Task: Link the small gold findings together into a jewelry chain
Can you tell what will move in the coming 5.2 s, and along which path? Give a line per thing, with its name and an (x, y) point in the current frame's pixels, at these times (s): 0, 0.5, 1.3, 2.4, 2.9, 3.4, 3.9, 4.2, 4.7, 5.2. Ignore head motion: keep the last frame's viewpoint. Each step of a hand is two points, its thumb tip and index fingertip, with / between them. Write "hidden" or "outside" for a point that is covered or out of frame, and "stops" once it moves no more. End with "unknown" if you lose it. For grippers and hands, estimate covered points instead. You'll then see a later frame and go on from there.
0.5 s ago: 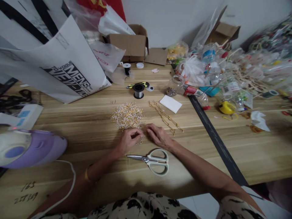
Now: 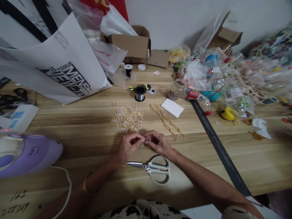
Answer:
small gold beaded jewelry piece: (141, 147) (142, 142) (141, 146) (141, 146) (141, 146) (141, 146) (138, 150) (133, 151) (130, 151) hidden
left hand: (144, 139)/(144, 142) (144, 146)/(143, 144) (135, 147)/(138, 150) (144, 97)/(142, 83) (144, 97)/(143, 84) (138, 149)/(136, 153) (130, 153)/(129, 157) (125, 153)/(124, 157) (125, 154)/(124, 158) (143, 150)/(142, 150)
right hand: (145, 143)/(144, 138) (150, 137)/(149, 139) (148, 138)/(147, 139) (147, 157)/(150, 162) (149, 157)/(148, 160) (154, 149)/(154, 149) (155, 145)/(155, 146) (152, 146)/(153, 147) (147, 151)/(148, 152) (147, 150)/(147, 150)

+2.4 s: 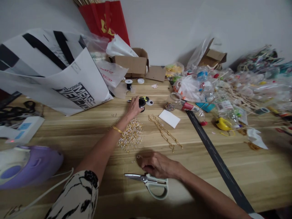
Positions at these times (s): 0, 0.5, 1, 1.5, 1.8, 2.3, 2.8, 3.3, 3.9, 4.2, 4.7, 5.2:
small gold beaded jewelry piece: (138, 157) (138, 157) (138, 157) (136, 161) (131, 162) (129, 162) hidden hidden hidden hidden hidden (131, 162)
left hand: (143, 109)/(141, 96) (143, 109)/(142, 98) (136, 160)/(134, 164) (129, 164)/(127, 168) (123, 164)/(122, 169) (123, 165)/(122, 169) (141, 162)/(140, 162) (140, 159)/(141, 163) (141, 160)/(140, 164) (139, 159)/(139, 162) (140, 156)/(140, 159) (142, 151)/(143, 152)
right hand: (145, 168)/(148, 174) (146, 168)/(146, 172) (152, 160)/(152, 160) (152, 156)/(153, 157) (149, 157)/(150, 158) (145, 162)/(146, 163) (144, 161)/(145, 161) (144, 161)/(143, 158) (141, 162)/(142, 163) (141, 161)/(142, 162) (141, 160)/(142, 159) (143, 154)/(143, 154)

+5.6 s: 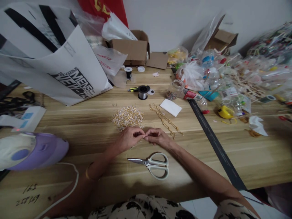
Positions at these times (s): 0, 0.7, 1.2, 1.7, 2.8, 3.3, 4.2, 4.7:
left hand: (144, 136)/(144, 137) (142, 135)/(143, 137) (142, 134)/(142, 136) (142, 133)/(143, 135) (142, 132)/(142, 134) (135, 135)/(136, 137) (135, 133)/(135, 136) (137, 132)/(136, 132)
right hand: (145, 139)/(145, 139) (144, 137)/(145, 138) (144, 135)/(144, 136) (145, 133)/(144, 132) (144, 134)/(145, 136) stops

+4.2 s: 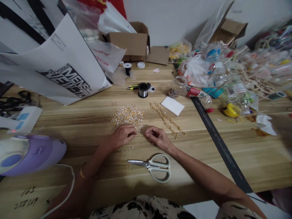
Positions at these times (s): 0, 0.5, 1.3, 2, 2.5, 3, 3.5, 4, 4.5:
left hand: (135, 134)/(136, 137) (138, 133)/(136, 133) (142, 134)/(142, 133) (143, 135)/(143, 135) stops

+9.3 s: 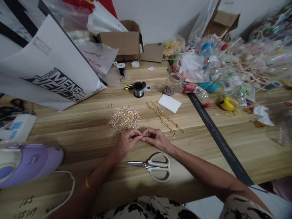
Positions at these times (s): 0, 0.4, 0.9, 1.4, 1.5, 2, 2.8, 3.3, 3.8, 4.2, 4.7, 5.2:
right hand: (142, 140)/(143, 139) (142, 139)/(144, 139) (143, 138)/(144, 138) (142, 138)/(143, 138) (142, 138)/(143, 138) (145, 134)/(146, 136) (145, 133)/(144, 134) (144, 134)/(144, 136) (144, 137)/(145, 139) stops

